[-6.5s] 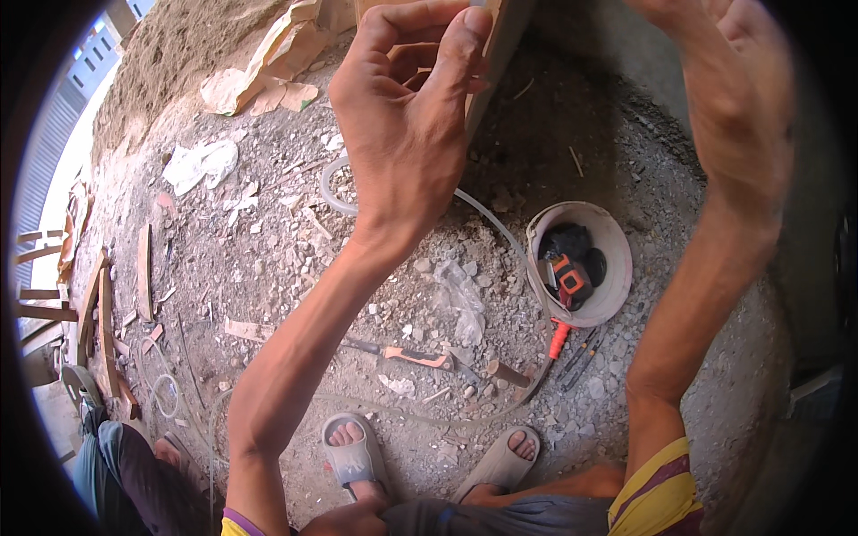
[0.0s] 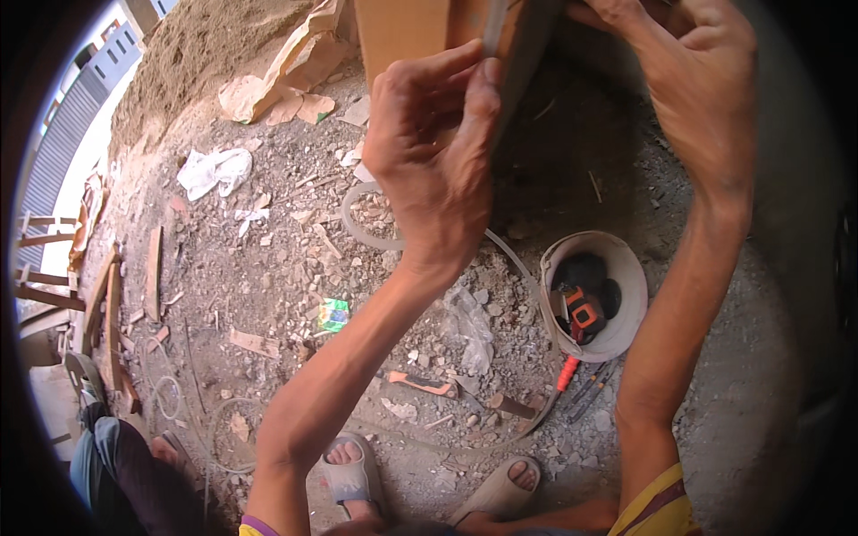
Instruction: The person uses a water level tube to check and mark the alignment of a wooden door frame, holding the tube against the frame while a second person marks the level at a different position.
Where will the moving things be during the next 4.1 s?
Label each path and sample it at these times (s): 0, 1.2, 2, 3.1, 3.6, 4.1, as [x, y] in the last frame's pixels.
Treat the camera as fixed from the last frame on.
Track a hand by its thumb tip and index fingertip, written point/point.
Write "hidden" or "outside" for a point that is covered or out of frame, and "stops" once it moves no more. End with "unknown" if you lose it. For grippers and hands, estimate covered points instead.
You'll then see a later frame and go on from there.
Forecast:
right hand: outside outside [571, 35]/[558, 8] [535, 111]/[529, 87] [548, 113]/[538, 114] [562, 111]/[594, 114]

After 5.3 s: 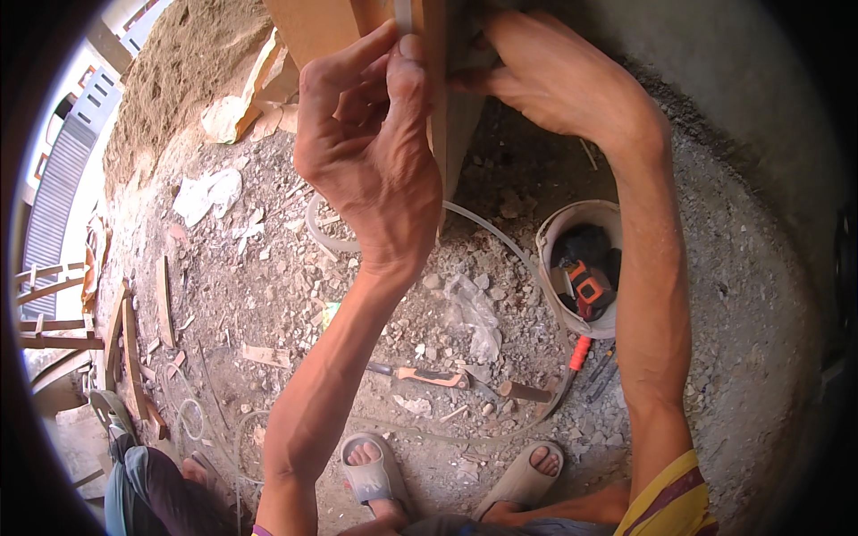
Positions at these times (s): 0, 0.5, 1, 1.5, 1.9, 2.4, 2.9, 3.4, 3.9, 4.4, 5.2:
clear plastic water level tube: [312, 221] [310, 221] [311, 222] [312, 221] [314, 220] [316, 219] [312, 221] [304, 217] [334, 225] [295, 249] [301, 242]
left hand: [415, 52]/[396, 36] [415, 54]/[396, 39] [414, 54]/[396, 38] [419, 55]/[402, 34] [412, 55]/[397, 36] [423, 61]/[408, 36] [412, 56]/[398, 34] [406, 44]/[387, 36] [400, 49]/[373, 47] [414, 57]/[387, 50] [440, 26]/[417, 21]
right hand: [529, 86]/[547, 68] [529, 84]/[547, 63] [529, 82]/[548, 62] [532, 84]/[556, 68] [529, 82]/[553, 64] [535, 83]/[557, 65] [524, 82]/[548, 69] outside unknown

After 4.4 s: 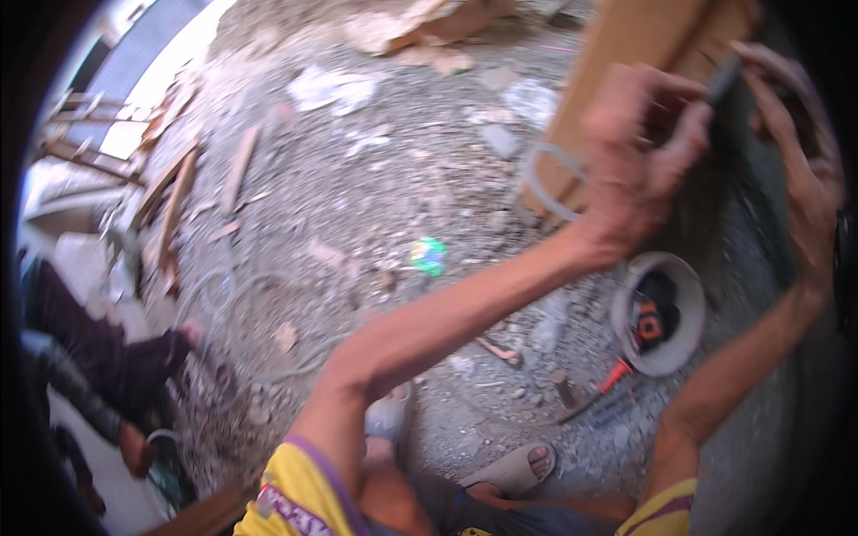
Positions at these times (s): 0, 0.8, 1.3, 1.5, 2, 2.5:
clear plastic water level tube: [531, 172] [572, 173] [565, 170] [553, 169] [596, 162] [686, 220]
left hand: [701, 120]/[689, 103] [727, 121]/[714, 104] [744, 124]/[727, 99] [737, 127]/[721, 103] [746, 121]/[724, 90] [728, 97]/[683, 41]
right hand: [768, 118]/[754, 68] [785, 120]/[773, 86] [768, 142]/[767, 104] [768, 136]/[770, 97] unknown

